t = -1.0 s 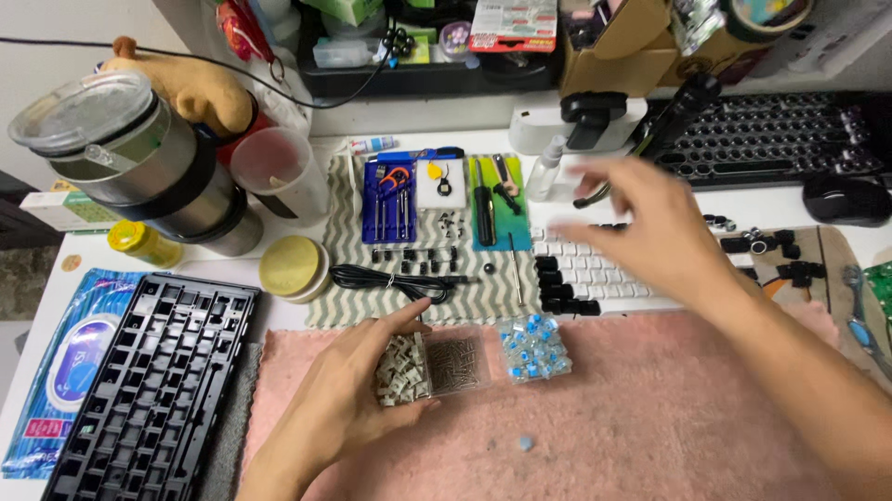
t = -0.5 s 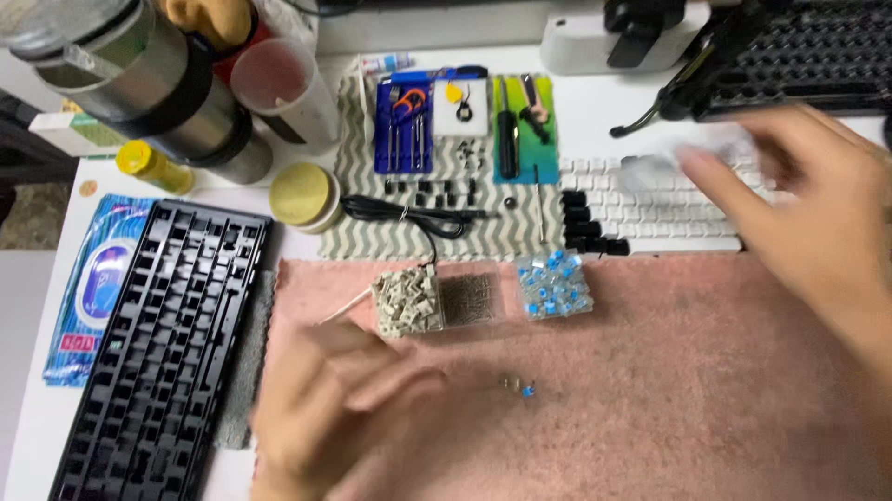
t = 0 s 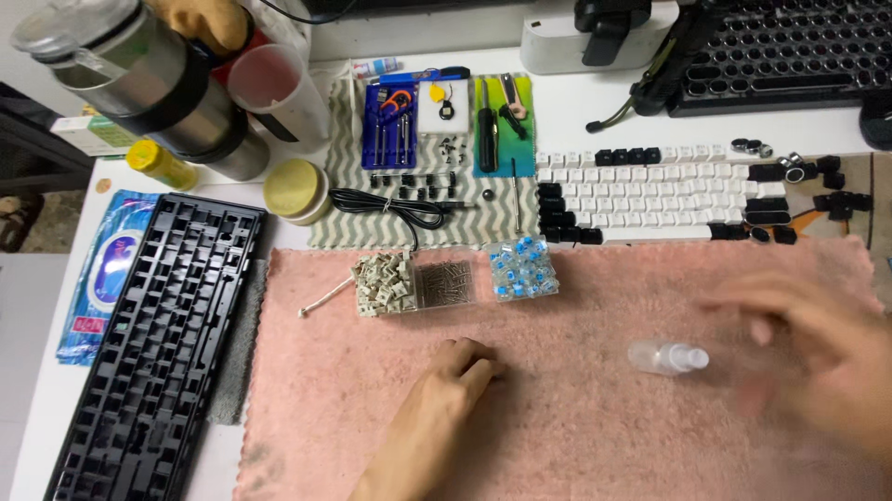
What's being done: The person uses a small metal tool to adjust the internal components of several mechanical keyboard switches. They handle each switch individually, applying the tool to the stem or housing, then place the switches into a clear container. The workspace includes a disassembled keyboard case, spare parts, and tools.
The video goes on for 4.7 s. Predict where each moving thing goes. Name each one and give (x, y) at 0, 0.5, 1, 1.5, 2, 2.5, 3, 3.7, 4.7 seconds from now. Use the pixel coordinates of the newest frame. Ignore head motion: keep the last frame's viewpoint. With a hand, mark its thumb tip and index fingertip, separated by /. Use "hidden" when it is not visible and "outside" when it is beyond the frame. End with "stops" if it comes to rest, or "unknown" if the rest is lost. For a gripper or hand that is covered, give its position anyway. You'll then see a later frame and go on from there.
clear square box of springs: (446, 283) (446, 283) (446, 283) (460, 283) (471, 283) (445, 372) (386, 378) (377, 377) (365, 377)
thin metal tool: hidden hidden hidden hidden (519, 364) (521, 371) (452, 331) (466, 336) (535, 315)
blue and clear switch part: hidden hidden hidden (517, 309) (517, 309) (505, 329) hidden hidden hidden
left hand: (497, 390)/(503, 377) (510, 304)/(523, 291) (494, 292)/(518, 254) (485, 302)/(476, 260) (487, 312)/(473, 246) (456, 419)/(452, 340) (403, 418)/(395, 349) (398, 427)/(371, 339) (384, 420)/(353, 337)
right hand: (737, 377)/(704, 301) (570, 298)/(538, 219) (561, 307)/(521, 222) (595, 420)/(553, 340) (514, 338)/(536, 311) (518, 360)/(515, 337) (499, 325)/(467, 294) (506, 330)/(482, 311) (535, 298)/(518, 272)

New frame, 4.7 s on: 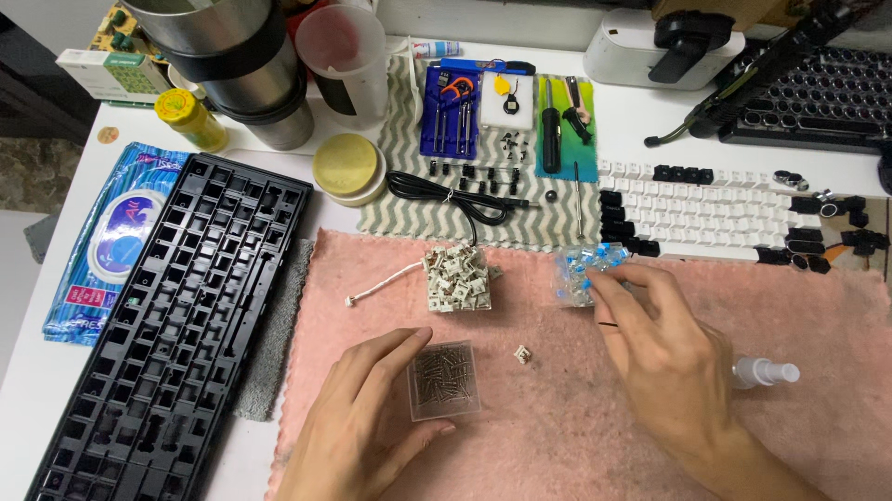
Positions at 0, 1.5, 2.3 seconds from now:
thin metal tool: (608, 324) hidden (613, 407)
cream switch housing: (523, 355) hidden (464, 383)
right hand: (606, 307)/(596, 280) (512, 302)/(490, 262) (476, 400)/(454, 369)

